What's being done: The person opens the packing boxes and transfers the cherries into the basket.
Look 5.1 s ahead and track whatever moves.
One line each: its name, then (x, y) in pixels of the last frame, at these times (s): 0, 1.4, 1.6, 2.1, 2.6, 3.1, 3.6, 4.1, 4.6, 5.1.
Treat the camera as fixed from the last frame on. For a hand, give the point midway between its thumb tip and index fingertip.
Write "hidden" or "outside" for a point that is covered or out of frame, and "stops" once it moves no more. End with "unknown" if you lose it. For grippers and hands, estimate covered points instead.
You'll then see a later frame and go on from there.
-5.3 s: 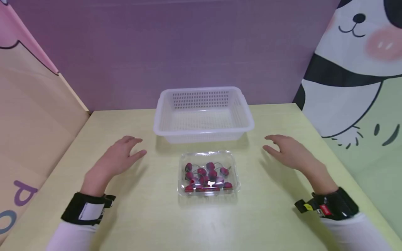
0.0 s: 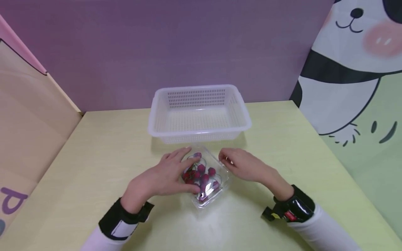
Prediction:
left hand: (201, 172) (204, 181) stops
right hand: (222, 162) (214, 162) (214, 161) (214, 159) (215, 159) (214, 159) (216, 157) stops

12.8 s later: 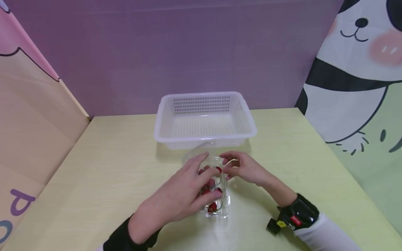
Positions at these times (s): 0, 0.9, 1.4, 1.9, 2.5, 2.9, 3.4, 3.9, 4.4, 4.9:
clear plastic clamshell cherry box: (207, 185) (208, 186) (209, 185) (208, 185) (208, 184) (208, 184) (210, 183) (211, 182) stops
left hand: (222, 186) (207, 171) (196, 167) (186, 162) (175, 163) (168, 166) (161, 175) (155, 182) (153, 184) (164, 186)
right hand: (223, 163) (225, 162) (225, 161) (226, 161) (226, 160) (227, 160) (229, 159) (230, 157) (232, 156) (233, 155)

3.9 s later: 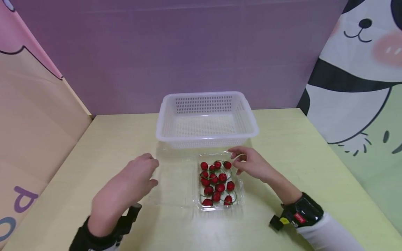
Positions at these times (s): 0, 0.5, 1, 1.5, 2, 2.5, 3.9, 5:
pair of red cherries with stems: (209, 177) (209, 177) (209, 177) (209, 177) (209, 177) (209, 177) hidden (209, 165)
left hand: (157, 181) (155, 183) (166, 185) (174, 183) (181, 179) (194, 184) (207, 198) (208, 198)
right hand: (231, 157) (234, 156) (235, 155) (233, 155) (233, 152) (216, 166) (206, 178) (204, 164)

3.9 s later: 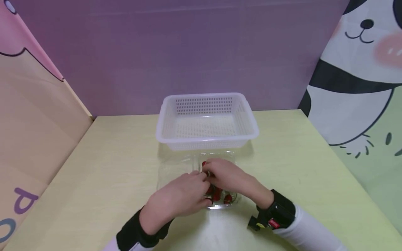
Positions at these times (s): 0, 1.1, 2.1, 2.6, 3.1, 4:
pair of red cherries with stems: hidden (207, 170) (214, 159) (218, 153) (225, 141) (237, 125)
right hand: (206, 179) (204, 165) (214, 150) (218, 144) (229, 132) (243, 117)

